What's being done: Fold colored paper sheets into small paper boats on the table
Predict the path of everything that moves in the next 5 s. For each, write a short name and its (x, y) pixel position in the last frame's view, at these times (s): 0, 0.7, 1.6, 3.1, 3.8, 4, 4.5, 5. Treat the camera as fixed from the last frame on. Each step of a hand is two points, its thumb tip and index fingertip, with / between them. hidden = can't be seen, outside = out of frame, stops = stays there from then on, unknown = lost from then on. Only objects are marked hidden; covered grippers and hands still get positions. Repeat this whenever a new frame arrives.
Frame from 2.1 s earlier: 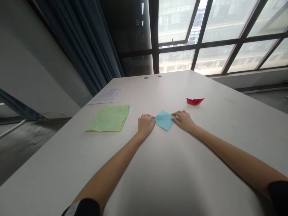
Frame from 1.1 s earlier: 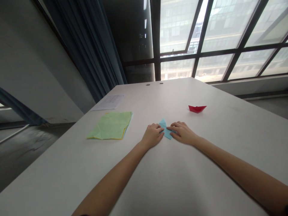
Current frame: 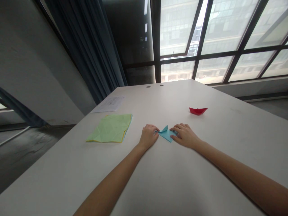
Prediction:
left hand: (157, 133)/(160, 132) (160, 135)/(162, 135) (165, 131)/(163, 130) (168, 133)/(165, 129) (169, 133)/(166, 129) (169, 133)/(167, 129) (170, 133)/(170, 126) (168, 132)/(167, 124)
right hand: (172, 136)/(170, 131) (175, 140)/(169, 142) (171, 134)/(165, 132) (170, 138)/(168, 132) (169, 136)/(169, 131) (170, 135)/(170, 130) (171, 134)/(172, 128) (171, 136)/(171, 125)

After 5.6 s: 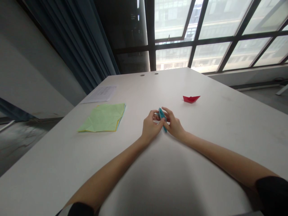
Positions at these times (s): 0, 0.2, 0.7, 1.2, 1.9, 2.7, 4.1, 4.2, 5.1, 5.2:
left hand: (163, 119)/(160, 113) (163, 119)/(160, 113) (159, 119)/(158, 114) (154, 120)/(159, 115) (155, 121)/(160, 118) (159, 125)/(160, 116) (155, 121)/(157, 120) (155, 122)/(157, 117) (155, 124)/(158, 124) (153, 124)/(155, 124)
right hand: (162, 120)/(162, 108) (163, 120)/(163, 107) (163, 121)/(162, 108) (167, 117)/(164, 115) (166, 119)/(164, 118) (166, 122)/(162, 117) (166, 119)/(164, 119) (167, 119)/(163, 115) (167, 120)/(162, 120) (168, 120)/(162, 120)

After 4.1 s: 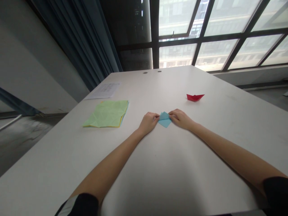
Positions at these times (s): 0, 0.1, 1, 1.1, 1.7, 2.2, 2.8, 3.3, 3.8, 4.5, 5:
light blue folded paper boat: (165, 119) (165, 120) (165, 120) (165, 120) (165, 119) (165, 115) (166, 121) (166, 120) (166, 120) (165, 112) (163, 115)
left hand: (159, 118)/(161, 117) (158, 118)/(161, 114) (158, 121)/(161, 121) (157, 121)/(158, 121) (158, 118)/(160, 116) (159, 114)/(158, 112) (159, 119)/(162, 119) (161, 122)/(164, 121) (164, 122)/(163, 119) (160, 117)/(161, 117) (164, 115)/(160, 115)
right hand: (170, 116)/(168, 117) (171, 116)/(167, 113) (171, 117)/(166, 117) (172, 117)/(166, 117) (173, 117)/(167, 116) (171, 114)/(169, 111) (173, 118)/(170, 118) (172, 121)/(169, 120) (169, 121)/(167, 118) (169, 116)/(170, 114) (164, 119)/(165, 118)

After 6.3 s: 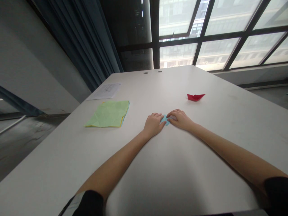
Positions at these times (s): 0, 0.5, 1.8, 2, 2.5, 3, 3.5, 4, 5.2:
light blue folded paper boat: (165, 120) (166, 119) (168, 110) (166, 111) (165, 114) (169, 115) (169, 116) (170, 118) (164, 113)
left hand: (166, 122)/(166, 118) (166, 122)/(163, 115) (164, 114)/(162, 111) (164, 115)/(161, 111) (165, 116)/(161, 111) (168, 117)/(165, 115) (168, 117)/(165, 116) (169, 118)/(167, 118) (163, 114)/(162, 114)
right hand: (169, 120)/(167, 118) (169, 119)/(167, 116) (171, 109)/(171, 110) (169, 111)/(170, 112) (166, 114)/(167, 113) (167, 113)/(168, 113) (167, 112)/(168, 113) (170, 110)/(170, 113) (166, 115)/(167, 114)

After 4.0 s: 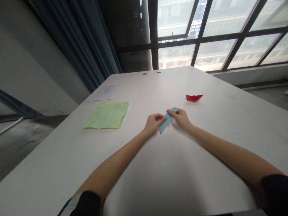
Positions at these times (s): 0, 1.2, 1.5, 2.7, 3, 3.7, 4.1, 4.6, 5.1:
light blue folded paper boat: (167, 119) (162, 114) (163, 111) (167, 120) (176, 112) (195, 104) (194, 104) (197, 101) (197, 101)
left hand: (168, 119)/(166, 119) (162, 115)/(160, 115) (160, 113)/(157, 109) (168, 123)/(165, 118) (169, 126)/(161, 113) (168, 126)/(160, 114) unknown
right hand: (168, 111)/(169, 114) (164, 116)/(166, 115) (168, 111)/(167, 111) (171, 121)/(166, 118) (180, 111)/(176, 112) (198, 103)/(196, 102) (199, 103)/(196, 101) (181, 108)/(178, 106) (171, 123)/(166, 115)

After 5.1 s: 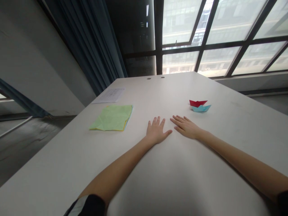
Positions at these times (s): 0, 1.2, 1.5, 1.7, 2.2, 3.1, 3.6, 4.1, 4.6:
light green paper sheet: (113, 118) (112, 115) (113, 115) (118, 110) (154, 119) (169, 123) (169, 121) (170, 123) (169, 120)
left hand: (172, 131)/(165, 119) (126, 120)/(122, 120) (120, 113)/(119, 114) (125, 105)/(124, 106) (167, 130)/(165, 131) (157, 124)/(152, 114) (154, 122)/(151, 115) (152, 121)/(153, 113) (151, 117)/(153, 113)

